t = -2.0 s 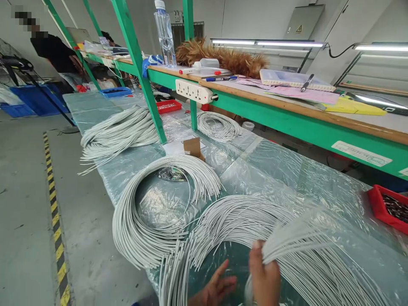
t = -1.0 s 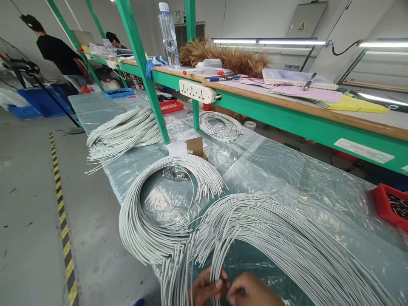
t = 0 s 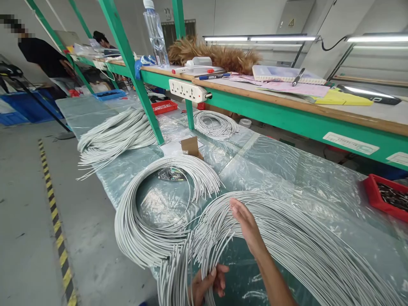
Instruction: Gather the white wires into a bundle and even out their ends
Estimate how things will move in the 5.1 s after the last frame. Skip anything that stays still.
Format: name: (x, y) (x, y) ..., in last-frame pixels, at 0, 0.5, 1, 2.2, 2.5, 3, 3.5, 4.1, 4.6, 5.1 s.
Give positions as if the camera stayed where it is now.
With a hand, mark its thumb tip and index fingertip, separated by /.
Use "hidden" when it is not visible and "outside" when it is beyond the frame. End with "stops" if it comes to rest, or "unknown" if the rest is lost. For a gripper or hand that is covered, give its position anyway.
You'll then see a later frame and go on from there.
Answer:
small bunch of white wires: (209, 265) (212, 268) (221, 274) (222, 275) (223, 273) (227, 272) (220, 272) (225, 278) stops
left hand: (214, 265)/(226, 268) (217, 266)/(229, 266) (217, 270)/(229, 272) (216, 272)/(229, 272) (219, 273)/(231, 293) (215, 269)/(226, 270) (213, 270)/(222, 285) (211, 267)/(224, 280) (210, 269)/(224, 274) (208, 271)/(224, 277)
right hand: (234, 208)/(230, 199) (243, 237)/(240, 249) (250, 234)/(244, 252) (239, 232)/(237, 251) (234, 230)/(236, 240) (254, 217)/(250, 234) (217, 247)/(218, 255) (234, 234)/(236, 250) (236, 230)/(235, 252) (225, 233)/(224, 245)

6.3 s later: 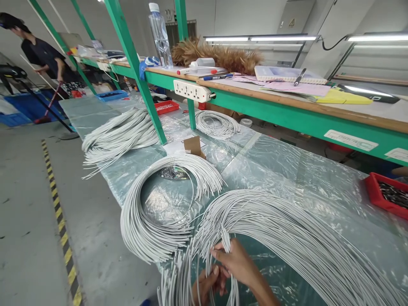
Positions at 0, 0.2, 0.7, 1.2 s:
left hand: (216, 267)/(228, 277) (216, 266)/(226, 263) (220, 272)/(226, 262) (219, 279)/(222, 267)
right hand: (213, 249)/(214, 257) (224, 235)/(225, 248) (211, 250)/(210, 249) (213, 255)/(215, 259)

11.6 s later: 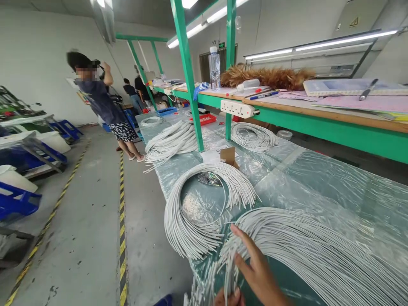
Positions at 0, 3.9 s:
small bunch of white wires: (231, 274) (262, 282)
thick bundle of white wires: (201, 291) (247, 275)
left hand: (236, 279)/(240, 297) (258, 287)/(249, 275)
right hand: (235, 253)/(232, 228) (255, 297)/(249, 277)

